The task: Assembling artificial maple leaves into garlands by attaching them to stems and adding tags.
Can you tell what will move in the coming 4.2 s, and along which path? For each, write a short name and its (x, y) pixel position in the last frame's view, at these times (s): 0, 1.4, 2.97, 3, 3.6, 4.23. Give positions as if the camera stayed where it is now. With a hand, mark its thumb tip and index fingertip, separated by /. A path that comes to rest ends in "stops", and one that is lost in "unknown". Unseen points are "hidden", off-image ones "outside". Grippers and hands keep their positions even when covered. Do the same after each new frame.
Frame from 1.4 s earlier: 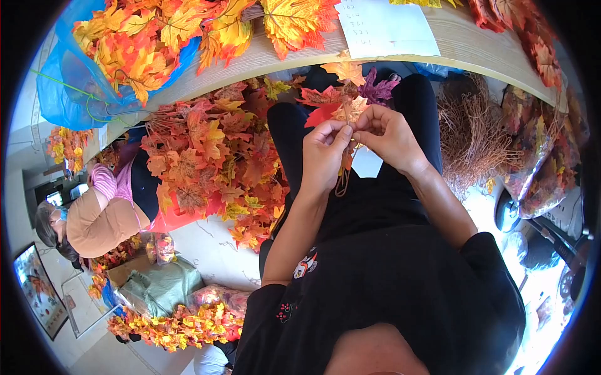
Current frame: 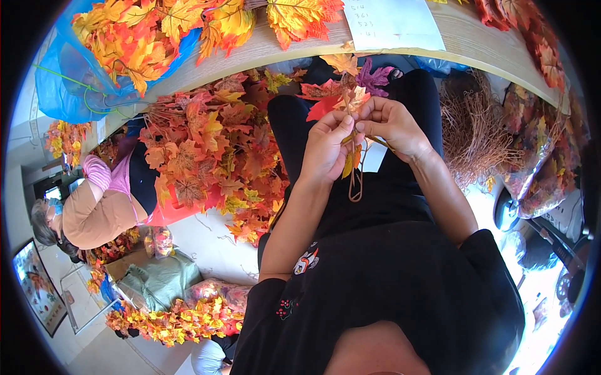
large yellow-orange leaf sprig: hidden (270, 16) (372, 100) (372, 102) (356, 95) (361, 133)
left hand: (348, 117)/(351, 118) (348, 116)/(350, 114) (337, 112)/(345, 110) (337, 113)/(345, 111) (342, 113)/(348, 113) (349, 123)/(355, 122)
right hand: (357, 126)/(362, 118) (255, 2)/outside (362, 125)/(359, 119) (360, 125)/(356, 119) (357, 125)/(357, 116) (360, 133)/(369, 120)

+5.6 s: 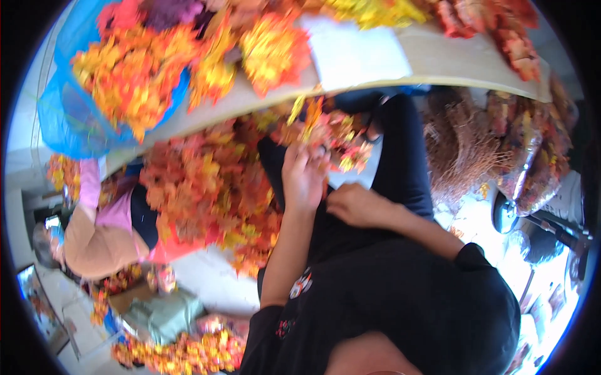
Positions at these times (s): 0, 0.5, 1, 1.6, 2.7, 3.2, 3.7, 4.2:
maple leaf garland on brown stem: (321, 139) (332, 134) (342, 135) (339, 134) (319, 136) (319, 135) (322, 137) (329, 131)
large yellow-orange leaf sprig: (312, 117) (324, 128) (349, 130) (343, 134) (291, 156) (291, 155) (289, 154) (299, 137)
red and cream veined leaf sprig: hidden hidden (477, 10) (479, 3) (346, 155) (343, 157) (343, 159) (346, 152)
left hand: (304, 148)/(307, 144) (305, 155)/(309, 151) (317, 148)/(324, 144) (321, 153)/(325, 150) (331, 145)/(335, 146) (334, 147)/(336, 148) (337, 151)/(338, 152) (342, 157)/(340, 142)
right hand: (333, 209)/(337, 205) (424, 81)/(420, 77) (484, 18)/(486, 15) outside (346, 157)/(346, 155) (345, 156)/(346, 154) (342, 155)/(342, 155) (348, 141)/(349, 139)

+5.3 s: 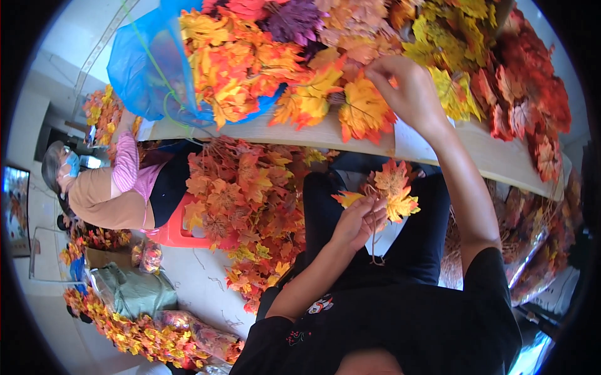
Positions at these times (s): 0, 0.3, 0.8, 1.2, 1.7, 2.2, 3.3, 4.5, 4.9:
maple leaf garland on brown stem: (383, 197) (377, 195) (370, 197) (370, 193) (384, 196) (386, 192) (372, 195) (360, 192) (375, 192)
large yellow-orange leaf sprig: (377, 202) (372, 203) (361, 205) (345, 180) (368, 175) (370, 173) (343, 180) hidden hidden
red and cream veined leaf sprig: (392, 180) (384, 177) (376, 178) (377, 173) (404, 180) (409, 188) hidden (339, 183) (357, 174)
bright red and purple leaf sprig: hidden outside (343, 82) (415, 201) (382, 225) (380, 227) (365, 222) (366, 208) (384, 190)
dusty orange leaf sprig: hidden hidden hidden hidden hidden hidden hidden (402, 134) (386, 212)
left hand: (369, 199)/(374, 198) (364, 200)/(368, 199) (359, 200)/(364, 198) (359, 187)/(363, 188) (377, 196)/(382, 198) (383, 204)/(386, 202) (366, 206)/(364, 207) (354, 199)/(358, 195) (367, 199)/(374, 196)
right hand: (374, 75)/(375, 70) (282, 5)/(288, 0) outside (444, 194)/(445, 188) (389, 212)/(388, 209) (388, 213)/(386, 211) (410, 72)/(410, 71) (437, 138)/(437, 132) (386, 216)/(384, 213)

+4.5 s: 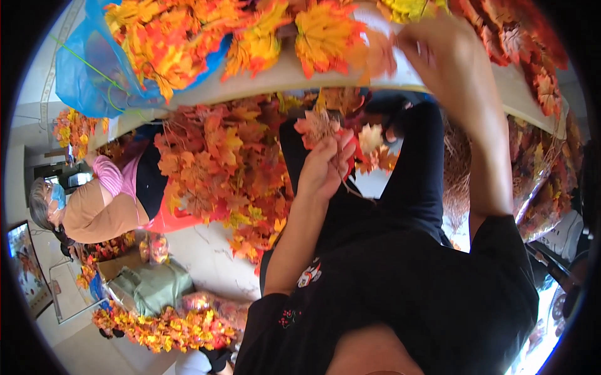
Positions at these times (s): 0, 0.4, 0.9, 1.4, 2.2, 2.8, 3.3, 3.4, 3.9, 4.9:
maple leaf garland on brown stem: (342, 133) (358, 131) (357, 132) (363, 135) (361, 137) (360, 135) (333, 132) (339, 127) (347, 125) (358, 126)
red and cream veined leaf sprig: (316, 127) (334, 114) (334, 115) (339, 116) (338, 119) (339, 119) (293, 112) (300, 107) (314, 101) (335, 97)
bright red and purple leaf sprig: (351, 150) (366, 127) (366, 128) (372, 137) (357, 149) (357, 142) (308, 132) (313, 129) (322, 129) (329, 122)
dusty orange leaf sprig: (374, 54) (374, 152) (365, 173) (361, 181) (372, 145) hidden hidden hidden hidden hidden
yellow-green leaf sprig: hidden hidden hidden hidden hidden hidden (390, 106) (376, 155) (369, 158) (368, 178)
left hand: (335, 141)/(340, 137) (350, 139)/(358, 135) (352, 142)/(359, 138) (356, 150)/(362, 149) (340, 152)/(350, 150) (345, 151)/(353, 145) (338, 132)/(339, 128) (345, 130)/(346, 127) (360, 136)/(357, 131) (364, 142)/(362, 136)
right hand: (420, 55)/(419, 48) (375, 156)/(373, 153) (369, 157)/(368, 154) (364, 158)/(361, 157) (425, 43)/(425, 44) outside (413, 84)/(416, 76) (396, 134)/(397, 128) (372, 149)/(371, 145) (370, 150)/(368, 151)

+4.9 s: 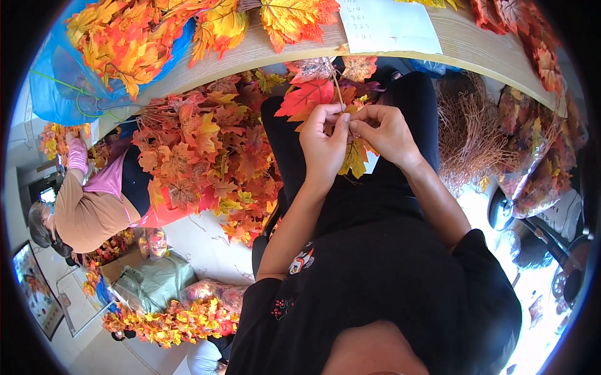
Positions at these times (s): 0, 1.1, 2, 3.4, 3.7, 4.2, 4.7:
maple leaf garland on brown stem: (338, 98) (348, 111) (352, 115) (346, 116) (345, 117) (345, 116) (351, 117)
yellow-green leaf sprig: (354, 155) (364, 126) (323, 88) (324, 86) (323, 86) (325, 86) (344, 91)
red and cream veined leaf sprig: hidden hidden (507, 7) (360, 141) (358, 146) (358, 143) (354, 152)
left hand: (347, 116)/(343, 110) (349, 139)/(349, 131) (325, 114)/(332, 109) (338, 114)/(342, 110) (335, 113)/(338, 113) (339, 113)/(343, 114) (351, 126)/(354, 126)
right hand: (353, 124)/(352, 125) (359, 93)/(362, 92) (512, 18)/(513, 15) (361, 124)/(357, 113) (359, 125)/(356, 112) (358, 123)/(357, 114) (357, 131)/(362, 122)

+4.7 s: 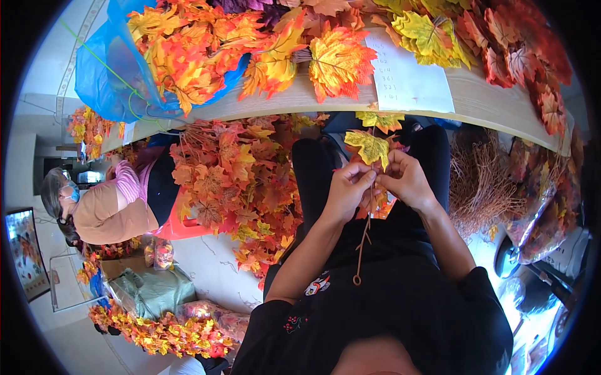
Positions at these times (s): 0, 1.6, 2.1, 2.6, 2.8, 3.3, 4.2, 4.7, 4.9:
maple leaf garland on brown stem: (374, 164) (354, 157) (369, 161) (366, 161) (366, 162) (365, 159) (378, 162) stops
yellow-green leaf sprig: (370, 141) (324, 129) (339, 126) (337, 127) (335, 128) (339, 131) (350, 146) (352, 142) (355, 140)
red and cream veined leaf sprig: (374, 195) (350, 126) (363, 123) (359, 123) (358, 124) (360, 128) (369, 139) (373, 144) (376, 144)
peach-orange leaf sprig: hidden (388, 59) (382, 166) (378, 173) (378, 174) (380, 191) (380, 170) (368, 179) (371, 178)
left hand: (373, 172)/(376, 173) (350, 160)/(354, 154) (365, 158)/(369, 157) (365, 160)/(372, 160) (366, 162)/(372, 162) (371, 170)/(376, 170) (363, 174)/(372, 169) (361, 180)/(367, 173) (364, 180)/(371, 172)
right hand: (378, 177)/(383, 170) (414, 61)/(412, 50) (386, 180)/(386, 176) (382, 176)/(382, 173) (381, 176)/(380, 173) (376, 177)/(372, 178) (419, 133)/(417, 132) (515, 52)/(519, 49) (515, 49)/(519, 46)

